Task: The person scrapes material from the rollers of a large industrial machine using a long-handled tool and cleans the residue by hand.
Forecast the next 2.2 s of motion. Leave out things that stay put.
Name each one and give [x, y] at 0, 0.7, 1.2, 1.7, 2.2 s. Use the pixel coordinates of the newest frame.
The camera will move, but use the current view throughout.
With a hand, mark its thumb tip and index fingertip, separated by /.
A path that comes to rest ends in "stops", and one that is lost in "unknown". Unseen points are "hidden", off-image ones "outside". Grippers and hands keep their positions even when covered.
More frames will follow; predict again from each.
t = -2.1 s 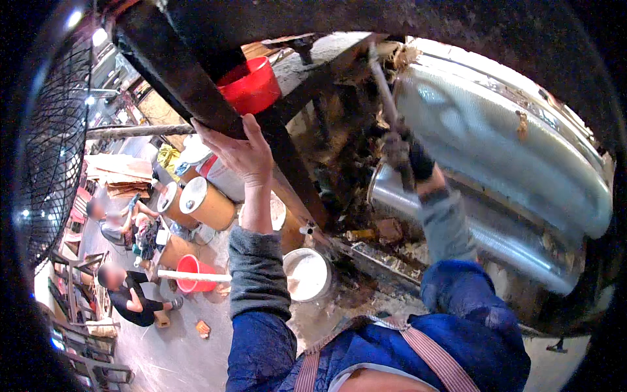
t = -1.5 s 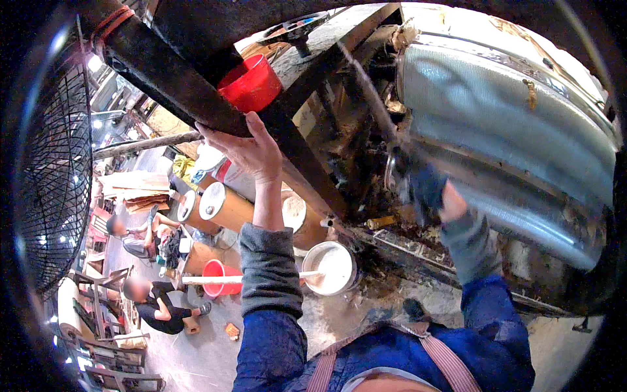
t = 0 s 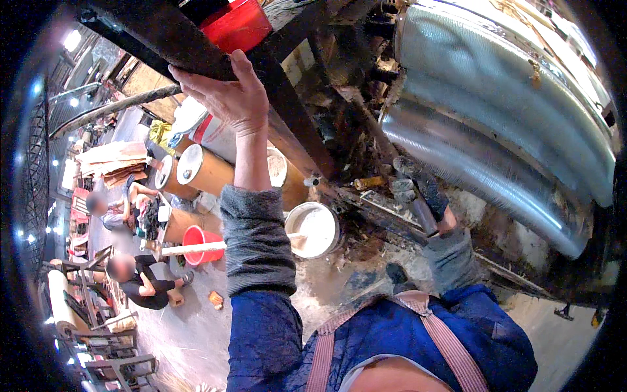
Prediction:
long-handled metal scraper: [391, 157] [372, 132] [353, 118] [374, 127] [373, 80]
right hand: [405, 169]/[390, 161] [366, 129]/[362, 122] [352, 120]/[347, 121] [376, 132]/[373, 136] [377, 87]/[372, 92]

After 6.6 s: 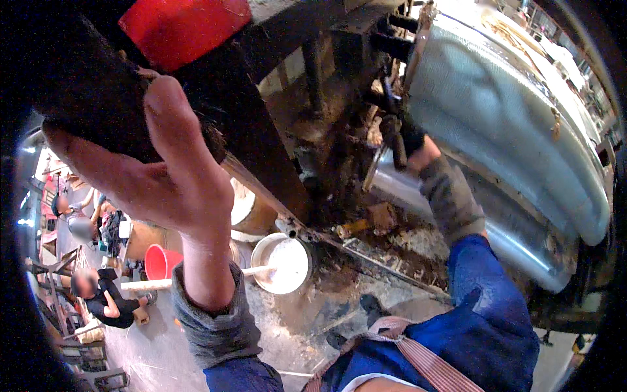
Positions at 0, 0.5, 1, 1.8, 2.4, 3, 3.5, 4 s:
long-handled metal scraper: hidden hidden [383, 208] [368, 122] [386, 96] [386, 209] [354, 244] [369, 266]
left hand: [155, 85]/[72, 97] [171, 68]/[78, 90] [205, 53]/[70, 98] [156, 88]/[62, 99] [153, 86]/[65, 102] [186, 69]/[70, 93] [194, 78]/[63, 95] [188, 69]/[63, 76]

